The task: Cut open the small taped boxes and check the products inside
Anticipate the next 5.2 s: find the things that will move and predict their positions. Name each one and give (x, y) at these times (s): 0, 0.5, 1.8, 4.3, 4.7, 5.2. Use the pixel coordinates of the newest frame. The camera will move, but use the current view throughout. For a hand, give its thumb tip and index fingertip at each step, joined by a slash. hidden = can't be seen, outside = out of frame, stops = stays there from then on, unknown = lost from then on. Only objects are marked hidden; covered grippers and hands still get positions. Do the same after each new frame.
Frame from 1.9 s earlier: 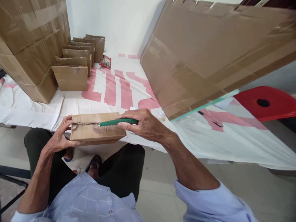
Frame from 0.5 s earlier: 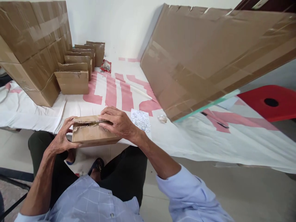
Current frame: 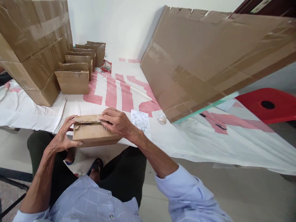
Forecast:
small cardboard box: (96, 131) (96, 130) (86, 123) (85, 122) (88, 124) (90, 126)
left hand: (81, 142)/(81, 121) (83, 141)/(83, 126) (75, 133)/(73, 116) (74, 131)/(69, 119) (76, 134)/(72, 119) (76, 137)/(72, 115)
right hand: (101, 120)/(97, 122) (99, 120)/(98, 124) (151, 96)/(149, 102) (142, 117)/(140, 120) (143, 118)/(140, 118) (115, 117)/(110, 117)

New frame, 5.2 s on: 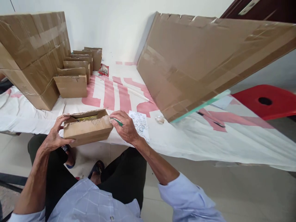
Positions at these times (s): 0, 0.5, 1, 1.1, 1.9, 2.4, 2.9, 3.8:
left hand: (75, 139)/(71, 118) (76, 140)/(73, 118) (77, 136)/(72, 120) (83, 136)/(82, 126) (125, 142)/(119, 146) (121, 142)/(123, 145) (124, 145)/(125, 149) (127, 152)/(127, 148)
right hand: (112, 118)/(108, 119) (96, 122)/(92, 124) (110, 102)/(106, 109) (111, 102)/(106, 109) (125, 109)/(116, 116) (120, 141)/(118, 139) (125, 144)/(123, 146) (151, 132)/(150, 136)

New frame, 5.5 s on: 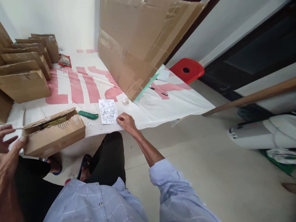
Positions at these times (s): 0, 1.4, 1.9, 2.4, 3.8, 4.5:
small cardboard box: (54, 134) (59, 138) (61, 138) (63, 141) (61, 219) (54, 169)
yellow snack box: (54, 122) (63, 138) (63, 133) (66, 133) (63, 207) (54, 155)
left hand: (29, 138)/(16, 132) (52, 162)/(39, 134) (53, 160)/(41, 129) (55, 160)/(44, 132) outside/(41, 210) (47, 188)/(26, 166)
right hand: (118, 120)/(118, 122) (67, 151)/(64, 154) (69, 147)/(70, 153) (71, 147)/(71, 152) outside (67, 174)/(62, 177)

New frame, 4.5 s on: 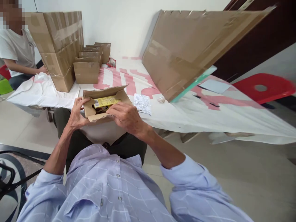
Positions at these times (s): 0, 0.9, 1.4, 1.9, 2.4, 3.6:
small cardboard box: (106, 105) (108, 99) stops
yellow snack box: (105, 102) (108, 93) (108, 92) (109, 91) (109, 92) hidden
left hand: (95, 120)/(91, 101) (101, 106)/(99, 94) (98, 104)/(97, 91) (98, 102)/(97, 91) (96, 101)/(96, 91) (96, 100)/(96, 90)
right hand: (112, 113)/(106, 116) (109, 101)/(104, 99) (121, 94)/(120, 95) (121, 98)/(118, 95) (118, 101)/(116, 95) (124, 97)/(125, 97)

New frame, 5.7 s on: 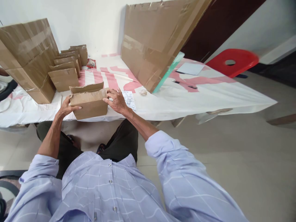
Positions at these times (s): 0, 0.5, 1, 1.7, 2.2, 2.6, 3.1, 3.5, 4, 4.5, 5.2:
small cardboard box: (89, 102) (87, 103) (87, 104) (94, 107) (96, 107) (91, 106) (100, 106) (100, 107) (99, 107) (95, 108) (78, 117)
green utility knife: (111, 103) (111, 103) (111, 103) (125, 74) (113, 91) (110, 103) stops
yellow snack box: hidden hidden (91, 95) (92, 96) (94, 97) (94, 99) (93, 103) (92, 111) (92, 107) (90, 102) (86, 105)
left hand: (80, 108)/(77, 96) (81, 107)/(76, 96) (81, 109)/(76, 97) (83, 112)/(77, 98) (84, 114)/(76, 98) (81, 114)/(73, 100) (89, 120)/(76, 101) (90, 122)/(76, 104) (90, 124)/(76, 105) (86, 122)/(73, 104) (60, 113)/(69, 100)
right hand: (103, 99)/(105, 101) (103, 99)/(104, 101) (112, 91)/(114, 93) (121, 79)/(122, 84) (113, 92)/(115, 90) (115, 91)/(115, 91) (93, 112)/(95, 117) (93, 114)/(94, 117) (95, 114)/(89, 108) (97, 103)/(94, 100) (86, 94)/(87, 93)

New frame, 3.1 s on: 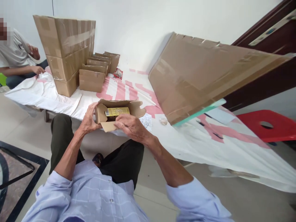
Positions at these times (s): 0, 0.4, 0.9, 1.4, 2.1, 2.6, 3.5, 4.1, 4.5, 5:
small cardboard box: (118, 115) (117, 116) (116, 116) (111, 115) (95, 119) (128, 105) stops
yellow snack box: (117, 112) (112, 118) (112, 115) (112, 108) (119, 115) (111, 102) (105, 106) (110, 103) (113, 108) (166, 114)
left hand: (105, 126)/(99, 103) (106, 129)/(99, 106) (104, 131)/(99, 107) (100, 126)/(95, 104) (89, 113)/(98, 101) (94, 109)/(88, 97) (104, 117)/(97, 112) (107, 119)/(99, 109) (108, 125)/(101, 112) (92, 111)/(82, 100)
right hand: (115, 121)/(114, 127) (112, 122)/(111, 125) (113, 122)/(109, 114) (119, 112)/(117, 108) (130, 106)/(121, 102) (134, 102)/(125, 90) (110, 108)/(113, 95) (118, 110)/(118, 97) (119, 122)/(120, 111) (168, 118)/(168, 119)

